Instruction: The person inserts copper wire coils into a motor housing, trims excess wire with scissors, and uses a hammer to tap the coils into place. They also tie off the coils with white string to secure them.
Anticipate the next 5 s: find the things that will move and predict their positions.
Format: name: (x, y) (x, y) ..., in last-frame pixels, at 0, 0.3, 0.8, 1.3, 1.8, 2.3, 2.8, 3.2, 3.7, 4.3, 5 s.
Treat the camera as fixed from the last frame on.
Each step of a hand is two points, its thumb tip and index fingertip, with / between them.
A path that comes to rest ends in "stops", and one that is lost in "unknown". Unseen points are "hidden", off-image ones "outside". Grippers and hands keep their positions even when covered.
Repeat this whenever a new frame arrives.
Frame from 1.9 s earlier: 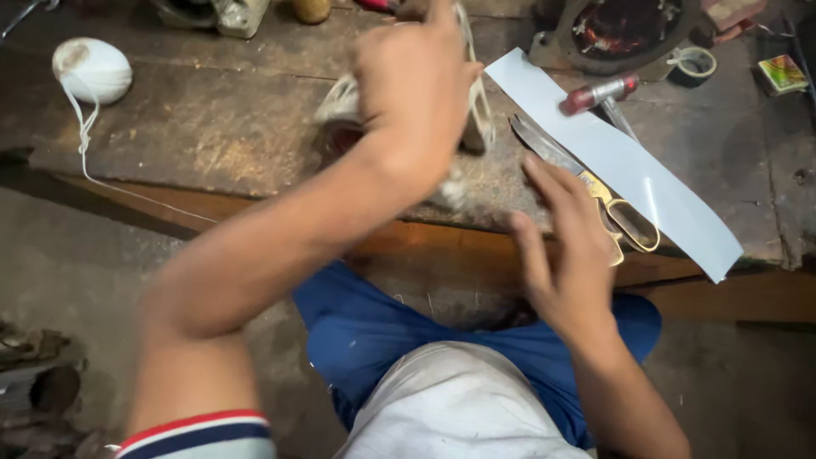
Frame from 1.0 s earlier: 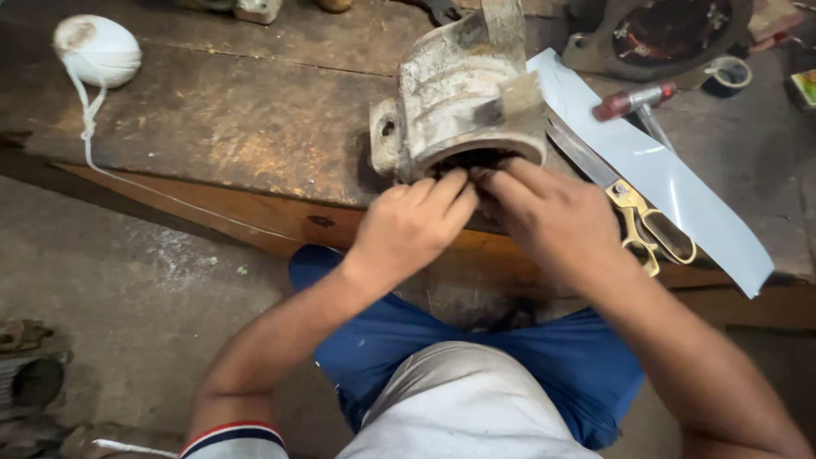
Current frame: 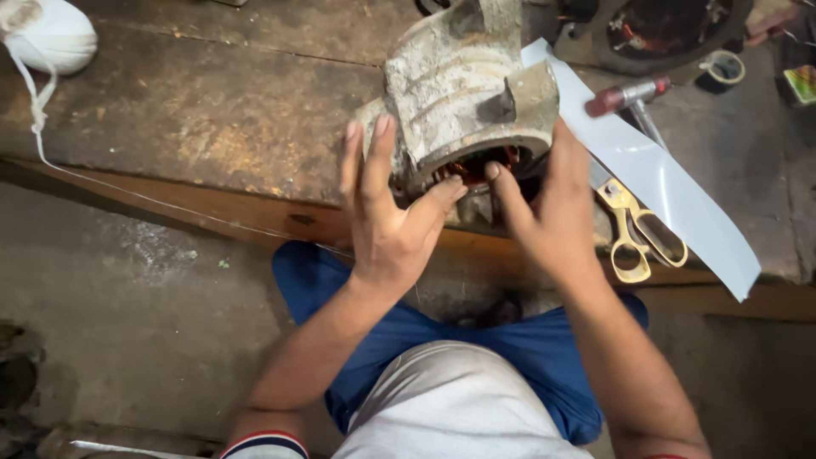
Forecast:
off-white metal motor housing: (467, 105) (467, 104) (462, 110) (462, 110) (462, 110) (463, 99) (471, 91) (467, 96) (474, 95) (465, 76) (471, 131)
red-tipped hammer with steel handle: (646, 122) (646, 122) (646, 122) (688, 115) (545, 254) (508, 263) (533, 251) (519, 225) (528, 241) (555, 312) (605, 308)
gold-handled scissors: (616, 194) (616, 194) (616, 194) (631, 178) (639, 190) stops
pale blue insulation sheet: (650, 171) (650, 171) (650, 171) (677, 189) (683, 196) stops
left hand: (457, 186)/(454, 179) (466, 175)/(453, 183) (525, 277)/(540, 262) (622, 256)/(638, 172) (464, 195)/(435, 157) (463, 174)/(444, 129) (466, 179)/(452, 126) (489, 206)/(450, 125) (468, 185)/(454, 126) (352, 19)/outside unknown
right hand: (499, 166)/(555, 107) (500, 169)/(547, 112) (687, 153)/(695, 130) (700, 131)/(727, 115) (561, 290)/(549, 249) (538, 265)/(489, 246) (549, 261)/(516, 236) (536, 256)/(518, 211) (540, 245)/(505, 221) (566, 320)/(560, 301) (595, 328)/(610, 301)

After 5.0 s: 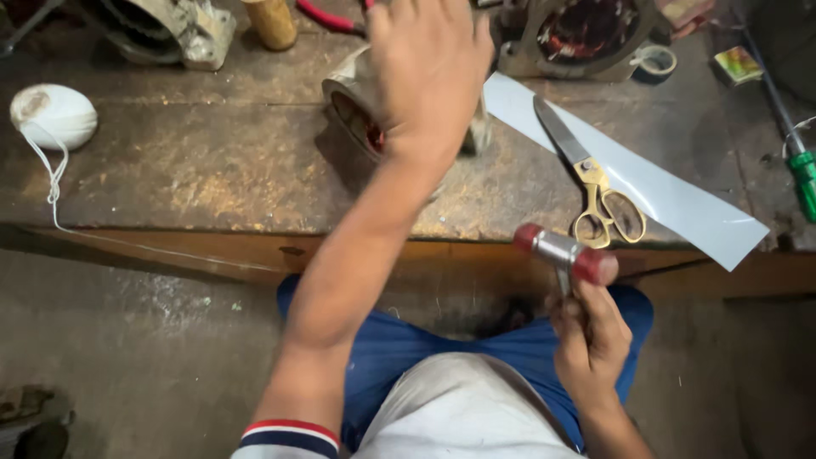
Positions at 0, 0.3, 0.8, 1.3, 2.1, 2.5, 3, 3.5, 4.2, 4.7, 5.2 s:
off-white metal motor housing: (399, 135) (400, 158) (383, 154) (382, 152) (384, 154) (383, 148) (378, 155) (381, 150) (385, 149) (390, 153) (381, 123)
red-tipped hammer with steel handle: (565, 280) (597, 286) (511, 271) (465, 238) (501, 213) (513, 218) (451, 236) (434, 242) (450, 228) (555, 248) (604, 266)
right hand: (569, 304)/(575, 275) (593, 313)/(613, 275) (506, 271)/(515, 232) (478, 269)/(481, 230) (487, 242)/(490, 201) (484, 246)/(492, 208) (459, 266)/(458, 225) (451, 263)/(457, 219) (469, 280)/(457, 230) (542, 282)/(567, 245) (588, 301)/(626, 259)

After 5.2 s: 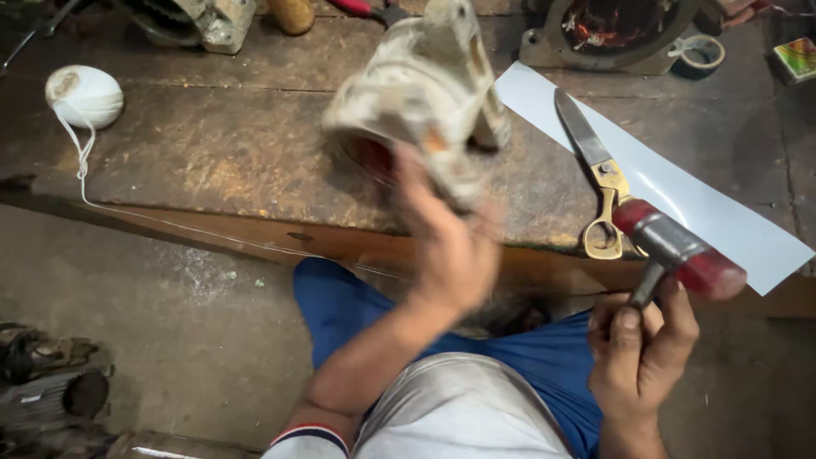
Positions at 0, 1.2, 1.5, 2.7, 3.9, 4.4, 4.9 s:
off-white metal motor housing: (418, 102) (459, 103) (461, 107) (464, 90) (439, 83) stops
red-tipped hammer with steel handle: (650, 280) (556, 234) (746, 129) (729, 137) stops
white string: (210, 236) (210, 236) (210, 236) (210, 236) (222, 222) (295, 277) (326, 261)
left hand: (492, 200)/(406, 146) (453, 187)/(428, 134) (459, 181)/(438, 145) (477, 153)/(458, 136) (184, 204)/(185, 197) (331, 287)/(356, 265) (443, 328)/(435, 303)
right hand: (624, 314)/(676, 275) (566, 253)/(541, 230) (764, 201)/(746, 159) (535, 177)/(511, 148) (474, 295)/(466, 276) (450, 321)/(434, 311) (507, 337)/(511, 327)

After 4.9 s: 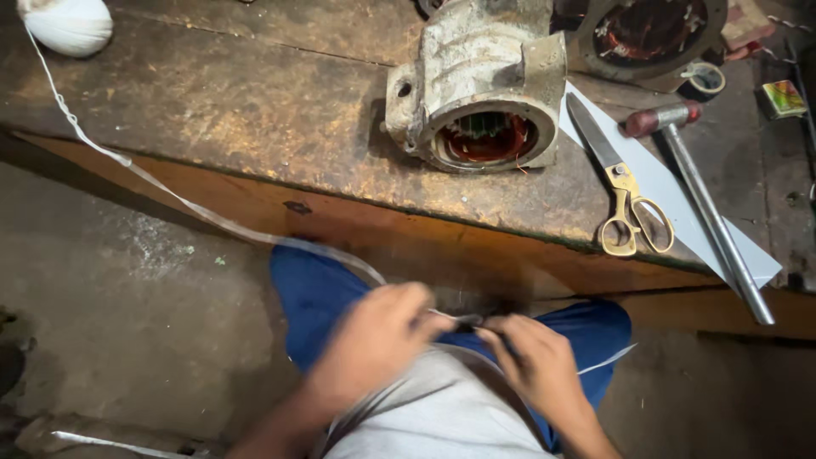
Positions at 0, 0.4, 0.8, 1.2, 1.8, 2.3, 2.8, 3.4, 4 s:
off-white metal motor housing: (482, 87) (482, 87) (482, 87) (482, 87) (482, 87) (475, 59) (479, 65) (480, 64) (489, 71)
white string: (306, 246) (294, 241) (296, 232) (334, 203) (313, 194) (278, 190) (294, 207) (293, 202) (307, 195)
left hand: (427, 323)/(418, 298) (398, 285)/(402, 282) (441, 291)/(441, 264) (477, 276)/(473, 263) (489, 189)/(490, 173) (472, 167)/(464, 150) (472, 173)/(470, 172) (474, 158)/(478, 156) (488, 138)/(478, 155)
right hand: (486, 334)/(491, 325) (511, 333)/(512, 326) (509, 313)/(513, 306) (534, 304)/(538, 301) (563, 206)/(573, 191) (508, 131)/(501, 118) (518, 133)/(521, 133) (513, 136)/(513, 131) (588, 147)/(583, 138)

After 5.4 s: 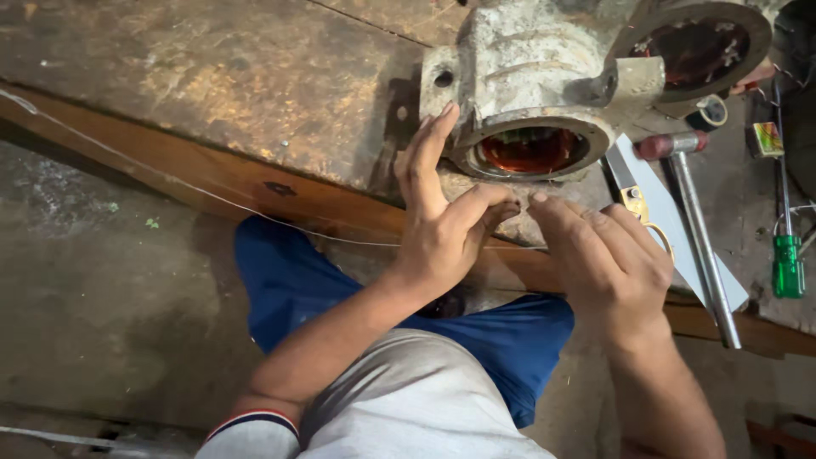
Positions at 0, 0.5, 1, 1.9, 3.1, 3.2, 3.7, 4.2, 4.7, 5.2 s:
white string: (312, 233) (296, 225) (297, 225) (305, 227) (306, 220) (305, 224) (301, 225) (324, 239) (342, 255) (335, 246)
left hand: (504, 202)/(503, 192) (482, 190)/(441, 122) (503, 175)/(487, 166) (503, 225)/(507, 182) (479, 201)/(482, 190) (480, 198)/(482, 188) (490, 195)/(491, 178) (524, 200)/(514, 196) (510, 173)/(519, 174) (495, 259)/(497, 255)
right hand: (549, 206)/(549, 196) (531, 158)/(525, 138) (541, 157)/(542, 161) (521, 237)/(514, 236) (538, 155)/(531, 147) (533, 156)/(526, 144) (530, 203)/(522, 193) (517, 234)/(512, 232) (501, 292)/(508, 287) (476, 335)/(478, 325)

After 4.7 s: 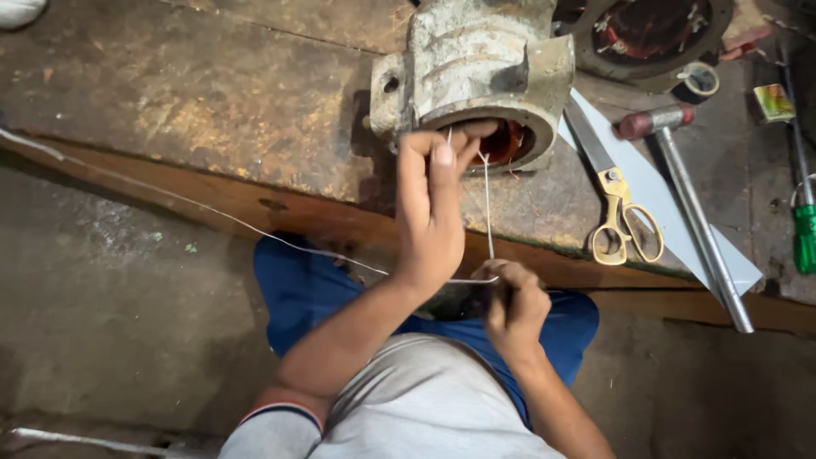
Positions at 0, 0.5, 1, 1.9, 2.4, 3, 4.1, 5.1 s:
gold-handled scissors: (613, 182) (613, 182) (613, 182) (613, 182) (613, 182) (613, 182) (612, 188) (478, 285)
white string: (325, 252) (310, 242) (291, 233) (286, 221) (292, 237) (301, 243) (296, 249) (289, 225)
left hand: (454, 153)/(467, 153) (461, 238)/(467, 236) (456, 200)/(449, 190) (444, 183)/(418, 195) (466, 202)/(474, 182) (468, 202)/(462, 207) (445, 204)/(441, 205) (453, 204)/(447, 195)
right hand: (495, 278)/(498, 271) (455, 314)/(451, 302) (492, 211)/(491, 200) (540, 203)/(535, 193) (522, 225)/(516, 218) (478, 232)/(483, 205) (588, 256)/(609, 230) (534, 338)/(476, 345)

